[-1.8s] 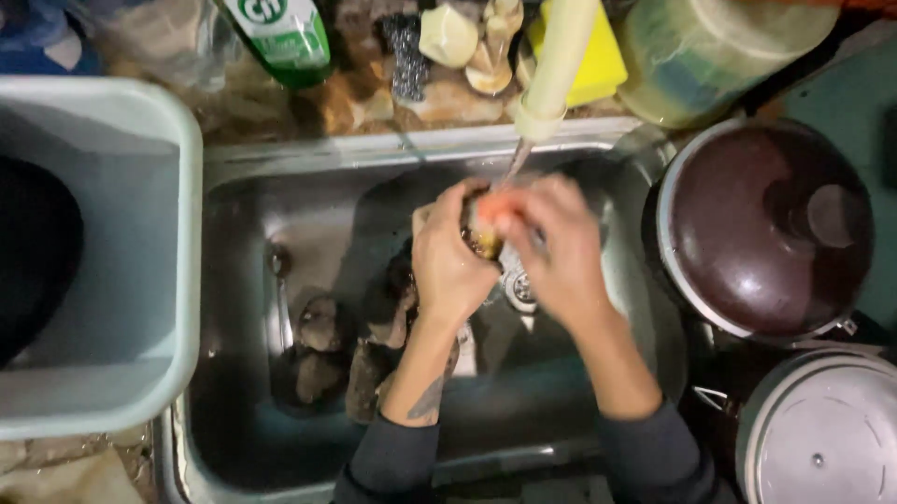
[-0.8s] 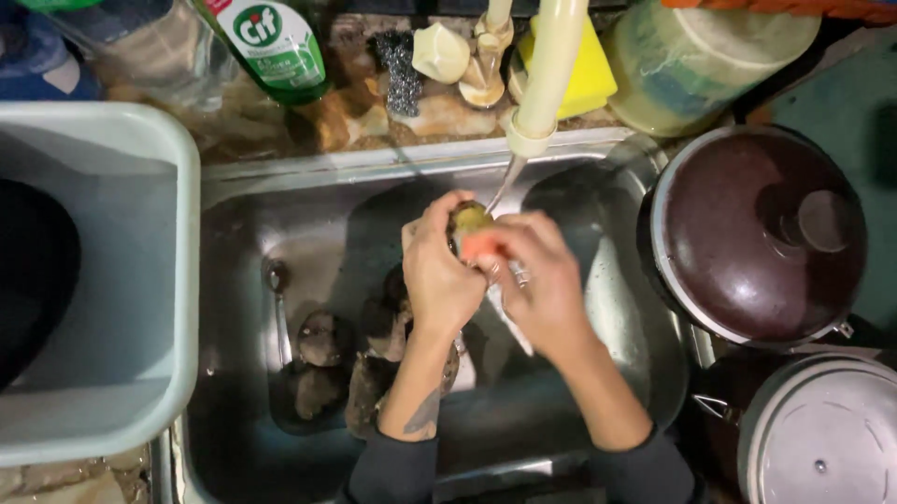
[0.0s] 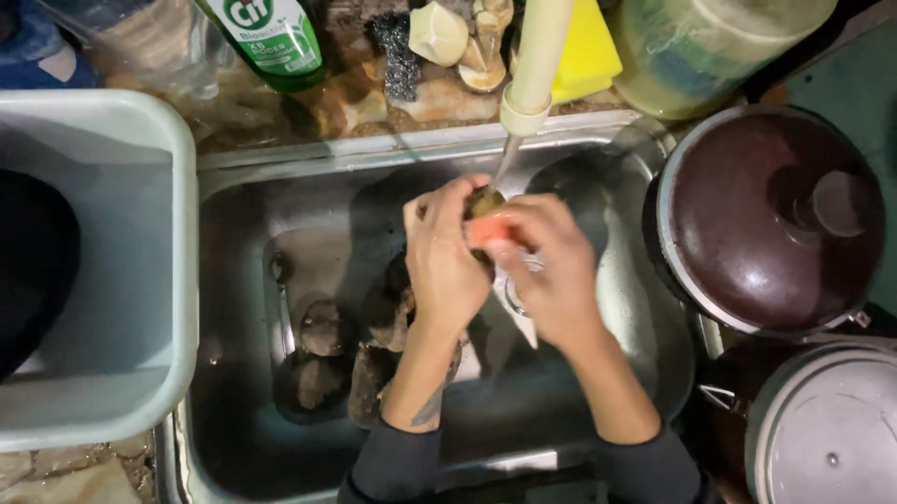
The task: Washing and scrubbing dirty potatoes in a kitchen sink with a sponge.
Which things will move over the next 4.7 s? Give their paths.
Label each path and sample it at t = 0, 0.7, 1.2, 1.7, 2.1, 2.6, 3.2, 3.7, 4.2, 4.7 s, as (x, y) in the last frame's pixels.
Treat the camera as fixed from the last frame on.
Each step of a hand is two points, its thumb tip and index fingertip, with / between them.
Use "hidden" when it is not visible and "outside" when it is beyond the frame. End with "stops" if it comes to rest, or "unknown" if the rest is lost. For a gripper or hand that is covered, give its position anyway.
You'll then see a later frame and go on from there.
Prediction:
small orange scrub brush: (489, 230) (519, 178) (508, 185) (503, 202) (475, 221) (495, 206) (462, 239) (475, 216) (468, 217) (477, 216)
left hand: (494, 232)/(480, 179) (523, 257)/(498, 195) (505, 239)/(484, 188) (487, 230)/(458, 161) (486, 231)/(440, 153) (492, 235)/(432, 157) (501, 221)/(457, 163) (494, 227)/(443, 154) (485, 213)/(428, 146) (511, 237)/(478, 177)
right hand: (492, 241)/(498, 220) (516, 185)/(518, 170) (509, 190)/(509, 178) (504, 211)/(499, 198) (480, 232)/(484, 212) (496, 215)/(503, 200) (466, 248)/(467, 225) (478, 225)/(482, 203) (471, 232)/(480, 210) (475, 223)/(485, 204)

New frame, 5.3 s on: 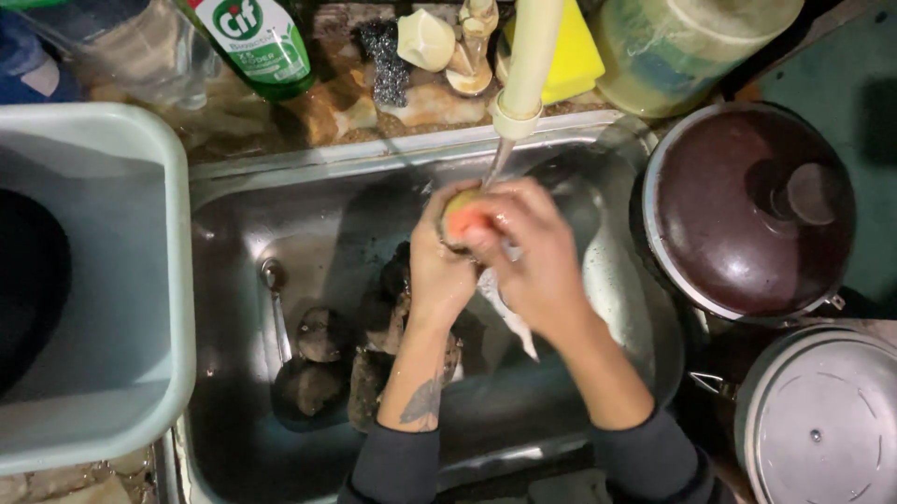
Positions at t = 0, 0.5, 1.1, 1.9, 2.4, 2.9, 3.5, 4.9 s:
yellow potato: (458, 218) (464, 207) (451, 197) (451, 203) (449, 206) (452, 216) stops
small orange scrub brush: (471, 224) (481, 210) (456, 243) (473, 229) (454, 227) (486, 200) (460, 215) (476, 208)
left hand: (503, 227)/(488, 190) (444, 203)/(466, 170) (420, 195)/(438, 163) (445, 200)/(426, 181) (413, 204)/(421, 187) (442, 208)/(428, 207) (437, 206)/(434, 201) (434, 204)/(438, 200)
right hand: (466, 230)/(474, 207) (480, 219)/(488, 196) (463, 254)/(462, 234) (480, 238)/(483, 218) (457, 235)/(459, 218) (487, 207)/(494, 193) (465, 224)/(472, 204) (475, 214)/(481, 204)

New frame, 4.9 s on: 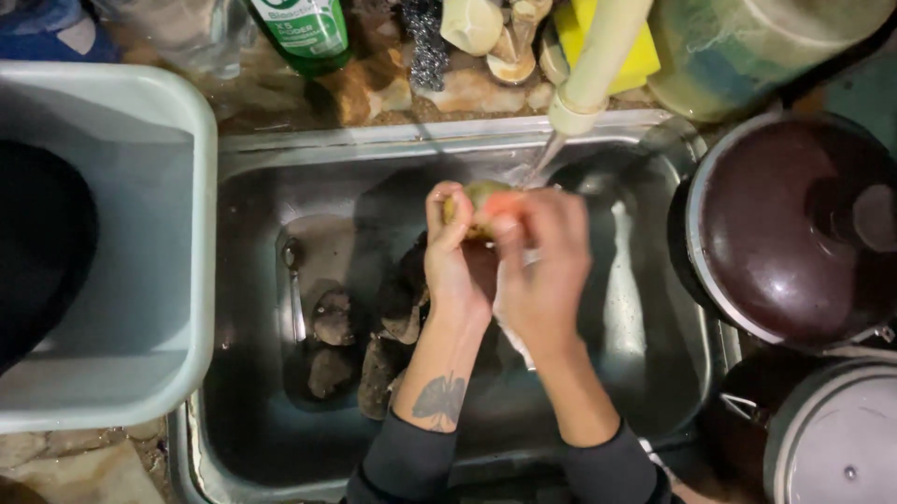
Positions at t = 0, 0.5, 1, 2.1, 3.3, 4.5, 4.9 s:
yellow potato: (476, 209) (480, 214) (490, 215) (490, 215) (490, 205) (496, 233) (496, 231)
small orange scrub brush: (503, 207) (510, 198) (534, 201) (517, 215) (502, 211) (526, 209) (483, 238)
left hand: (456, 200)/(460, 195) (460, 207)/(457, 201) (458, 202)/(460, 195) (455, 201)/(461, 190) (454, 200)/(465, 192) (525, 255)/(498, 193) (520, 237)/(502, 197)
right hand: (502, 214)/(508, 204) (510, 208)/(514, 193) (533, 205)/(541, 190) (524, 224)/(530, 208) (505, 221)/(513, 200) (528, 213)/(533, 197) (481, 246)/(484, 228)

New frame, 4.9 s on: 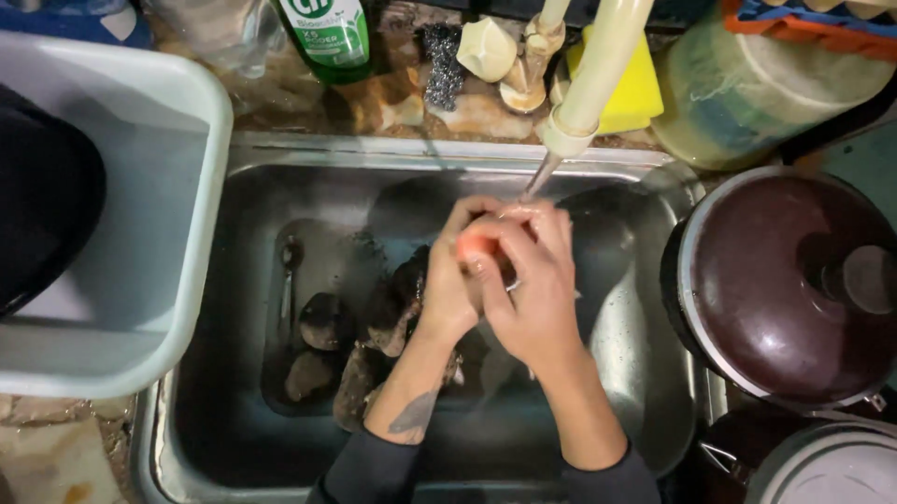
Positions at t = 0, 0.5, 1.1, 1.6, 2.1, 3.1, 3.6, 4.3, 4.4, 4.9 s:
yellow potato: (494, 246) (494, 244) (493, 243) (492, 242) (483, 231) (488, 247) (487, 233) (479, 233) (490, 241) (501, 247)
small orange scrub brush: (478, 246) (514, 217) (506, 224) (526, 220) (503, 233) (512, 235) (512, 221) (529, 225) (533, 218) (528, 213)
left hand: (517, 255)/(504, 213) (508, 257)/(504, 212) (511, 257)/(482, 170) (493, 255)/(456, 164) (499, 250)/(460, 161) (500, 264)/(505, 210) (499, 247)/(489, 201) (504, 261)/(499, 206) (512, 269)/(506, 213) (524, 282)/(522, 232)
right hand: (475, 254)/(480, 237) (511, 220)/(519, 207) (500, 230)/(509, 213) (529, 225)/(532, 215) (502, 239)/(506, 223) (510, 240)/(518, 223) (515, 230)/(518, 214) (525, 226)/(526, 216) (534, 219)/(535, 213) (530, 219)/(529, 208)

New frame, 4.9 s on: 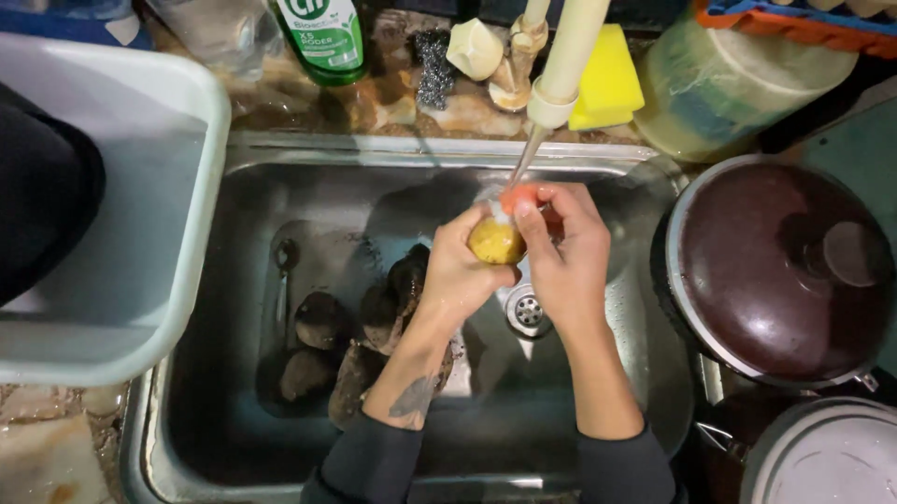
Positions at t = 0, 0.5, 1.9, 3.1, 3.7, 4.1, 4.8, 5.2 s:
yellow potato: (496, 238) (479, 227) (467, 225) (469, 218) (465, 215) (462, 216) stops
small orange scrub brush: (521, 200) (532, 200) (488, 238) (502, 227) (467, 253) (472, 259) (485, 241) (493, 237)
left hand: (519, 272)/(516, 224) (499, 259)/(489, 197) (442, 195)/(470, 179) (441, 190)/(472, 189) (445, 192)/(474, 194) (429, 188)/(467, 194) (448, 205)/(461, 194) (427, 204)/(467, 195)
right hand: (524, 206)/(522, 197) (532, 201)/(536, 189) (488, 249)/(490, 226) (497, 237)/(498, 217) (479, 248)/(485, 226) (473, 269)/(470, 244) (487, 250)/(492, 232) (495, 242)/(493, 225)

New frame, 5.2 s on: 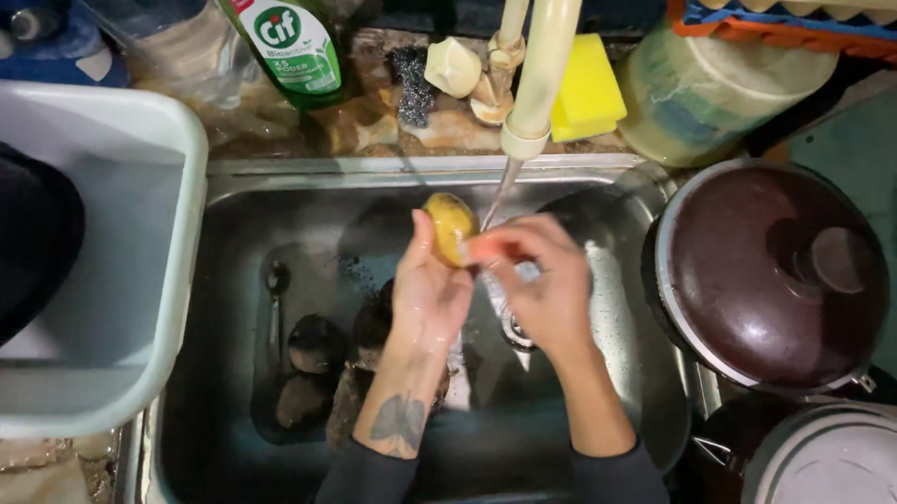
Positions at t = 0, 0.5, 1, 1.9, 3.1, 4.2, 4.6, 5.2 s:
yellow potato: (450, 230) (468, 231) (493, 252) (484, 252) (468, 242) (461, 232) (460, 236) (486, 256)
small orange scrub brush: (484, 249) (470, 257) (522, 220) (529, 223) (493, 240) (518, 232) (501, 243) (503, 239)
left hand: (416, 216)/(457, 205) (443, 222)/(474, 220) (472, 226)/(491, 210) (460, 222)/(487, 202) (432, 224)/(450, 214) (413, 214)/(440, 198) (421, 220)/(464, 213) (460, 215)/(488, 209)
right hand: (486, 254)/(484, 237) (472, 260)/(476, 245) (527, 227)/(534, 209) (529, 228)/(530, 214) (495, 252)/(498, 229) (521, 244)/(522, 219) (507, 252)/(507, 230) (500, 251)/(506, 230)

